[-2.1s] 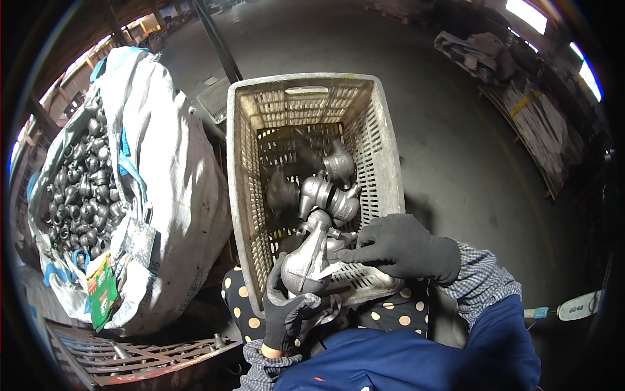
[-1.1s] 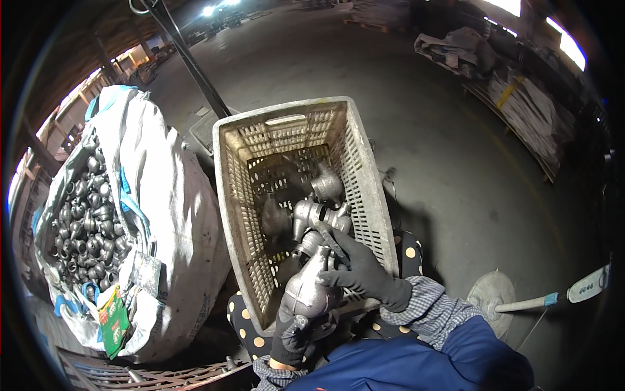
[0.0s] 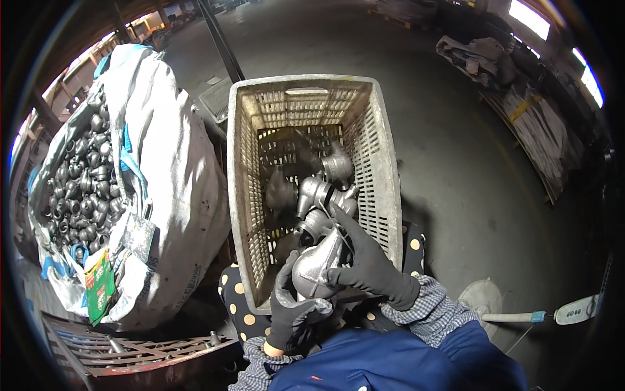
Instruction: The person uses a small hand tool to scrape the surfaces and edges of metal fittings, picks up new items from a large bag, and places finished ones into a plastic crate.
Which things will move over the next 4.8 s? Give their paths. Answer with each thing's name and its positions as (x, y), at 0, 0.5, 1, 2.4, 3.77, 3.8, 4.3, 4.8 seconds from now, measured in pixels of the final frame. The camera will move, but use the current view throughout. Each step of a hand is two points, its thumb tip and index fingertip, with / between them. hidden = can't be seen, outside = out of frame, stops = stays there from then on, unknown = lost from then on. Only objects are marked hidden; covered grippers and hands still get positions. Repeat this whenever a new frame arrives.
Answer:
silver metal elbow fitting: (317, 268) (316, 267) (313, 265) (311, 266) (321, 265) (322, 265) (329, 265) (331, 261)
thin metal scraper: (346, 235) hidden hidden (346, 228) (353, 220) (354, 219) (358, 220) (369, 211)
left hand: (324, 302)/(290, 254) (325, 300)/(290, 256) (316, 294)/(288, 254) (312, 297)/(287, 255) (309, 270)/(303, 249) (311, 271)/(304, 249) (345, 291)/(301, 248) (344, 296)/(301, 261)
right hand: (325, 268)/(334, 208) (326, 278)/(337, 215) (327, 279)/(332, 215) (327, 260)/(330, 211) (333, 235)/(326, 229) (334, 235)/(327, 229) (336, 231)/(330, 223) (345, 223)/(343, 216)

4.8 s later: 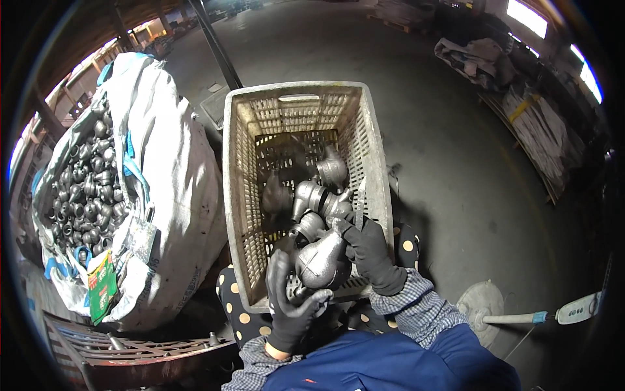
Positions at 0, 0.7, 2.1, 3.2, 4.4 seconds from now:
silver metal elbow fitting: (322, 261) (307, 267) (284, 254) (287, 272) (291, 271)
thin metal scraper: (359, 212) (332, 224) (345, 264) (294, 256) (296, 253)
left hand: (335, 296)/(292, 261) (291, 282)/(279, 253) (241, 257)/(271, 239) (253, 271)/(291, 255) (259, 269)/(294, 256)
right hand: (335, 225)/(334, 217) (315, 233)/(309, 222) (314, 281)/(306, 260) (325, 265)/(300, 251) (326, 260)/(302, 246)

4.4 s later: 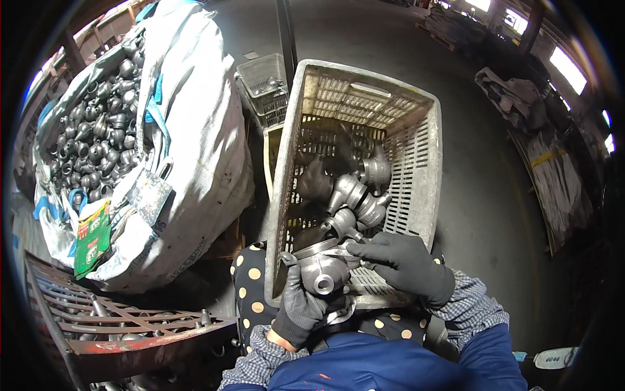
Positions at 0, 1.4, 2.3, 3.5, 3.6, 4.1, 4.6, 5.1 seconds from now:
thin metal scraper: (342, 252) (340, 257) (342, 256) (359, 253) (355, 255) (347, 257) (344, 260) (353, 257)
right hand: (370, 266)/(351, 247) (367, 274)/(349, 252) (375, 267)/(354, 251) (384, 260)/(366, 248) (382, 264)/(363, 250) (374, 269)/(359, 252) (374, 270)/(356, 256) (379, 268)/(362, 254)

